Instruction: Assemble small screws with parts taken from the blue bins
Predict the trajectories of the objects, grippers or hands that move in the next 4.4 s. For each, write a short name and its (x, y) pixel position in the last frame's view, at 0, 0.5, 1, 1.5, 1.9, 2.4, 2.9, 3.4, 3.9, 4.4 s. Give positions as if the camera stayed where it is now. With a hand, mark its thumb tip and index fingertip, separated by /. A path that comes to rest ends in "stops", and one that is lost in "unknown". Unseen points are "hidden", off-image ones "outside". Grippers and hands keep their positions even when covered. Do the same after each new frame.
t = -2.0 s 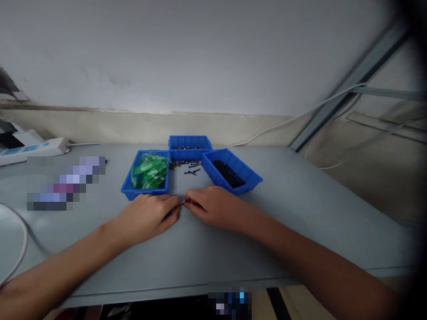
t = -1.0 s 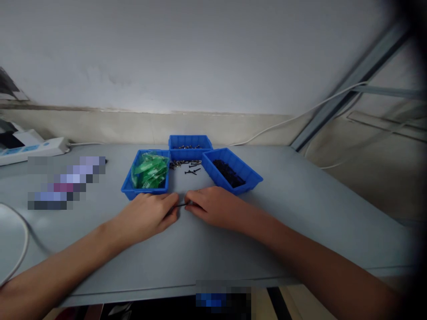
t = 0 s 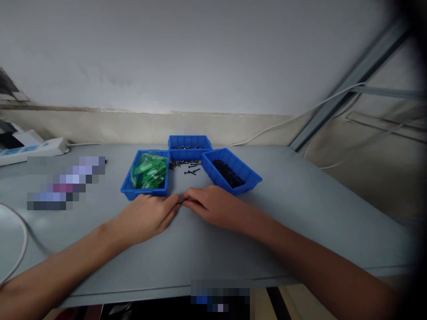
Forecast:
black screw: (181, 202) (182, 203) (184, 202) (185, 204) (183, 204) (182, 206) (185, 208) (182, 207) (184, 208) (186, 210)
left hand: (178, 208)/(172, 210) (179, 209)/(174, 210) (180, 205)/(176, 207) (181, 209)/(178, 210) (181, 210)/(177, 211) (179, 209)/(172, 214) (179, 216)/(180, 217) (177, 213)/(173, 216) (178, 212)/(178, 211) (181, 216)/(180, 217)
right hand: (186, 204)/(190, 206) (183, 207)/(187, 211) (186, 203)/(188, 208) (185, 207)/(190, 212) (183, 207)/(190, 212) (187, 208)/(188, 209) (187, 212)/(191, 214) (185, 211)/(188, 212) (186, 211)/(189, 214) (189, 212)/(190, 214)

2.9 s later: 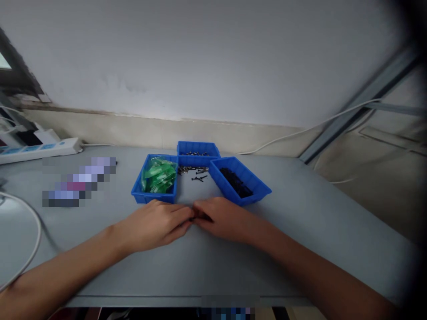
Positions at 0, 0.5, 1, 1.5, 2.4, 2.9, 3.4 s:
left hand: (188, 224)/(188, 225) (185, 220)/(180, 223) (187, 219)/(186, 218) (190, 224)/(188, 224) (184, 219)/(180, 220) (189, 220)/(190, 216) (186, 217)/(181, 217)

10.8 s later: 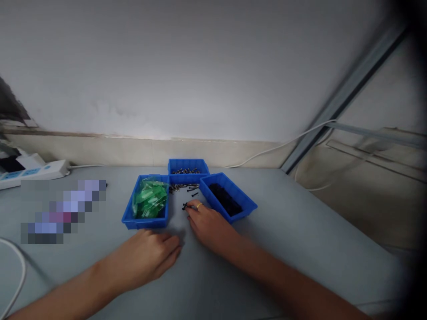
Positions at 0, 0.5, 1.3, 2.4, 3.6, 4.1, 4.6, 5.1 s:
black screw: (187, 205) (181, 228) (179, 236) (180, 237) (183, 236) (183, 239) (182, 239) (185, 242)
left hand: (178, 248)/(170, 258) (175, 239)/(172, 235) (175, 241)/(172, 243) (176, 243)/(174, 242) (182, 242)/(181, 242) (180, 244)/(176, 246) (180, 245)/(172, 249) (181, 246)/(175, 251)
right hand: (194, 216)/(187, 214) (189, 237)/(182, 240) (188, 239)/(181, 243) (187, 238)/(188, 240) (185, 241)/(188, 247) (186, 247)/(188, 248) (190, 241)/(189, 243) (191, 247)/(190, 247)

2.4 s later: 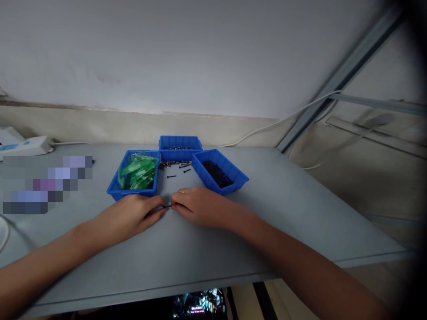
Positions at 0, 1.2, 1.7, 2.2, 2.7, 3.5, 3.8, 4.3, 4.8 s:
right hand: (174, 207)/(176, 210) (172, 210)/(175, 216) (172, 214)/(175, 217) (177, 210)/(176, 212) (178, 216)/(178, 216) (174, 204)/(174, 206) (175, 205)/(175, 201) (173, 207)/(178, 208) (174, 207)/(178, 209)

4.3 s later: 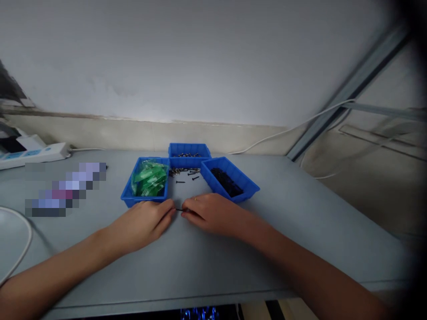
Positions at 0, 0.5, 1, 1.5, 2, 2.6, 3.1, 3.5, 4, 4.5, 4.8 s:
left hand: (173, 213)/(169, 220) (173, 217)/(168, 222) (176, 214)/(170, 222) (180, 215)/(175, 227) (175, 218)/(167, 226) (175, 217)/(169, 222) (176, 217)/(177, 215) (176, 220)/(176, 217) (174, 220)/(169, 223) (178, 221)/(180, 217) (176, 219)/(177, 216)
right hand: (184, 215)/(188, 217) (185, 216)/(188, 218) (184, 213)/(191, 215) (182, 217)/(187, 218) (193, 237)/(200, 231) (185, 215)/(190, 218) (184, 218)/(188, 220) (186, 218)/(190, 218) (182, 221)/(189, 222) (185, 219)/(186, 223) (187, 219)/(193, 221)

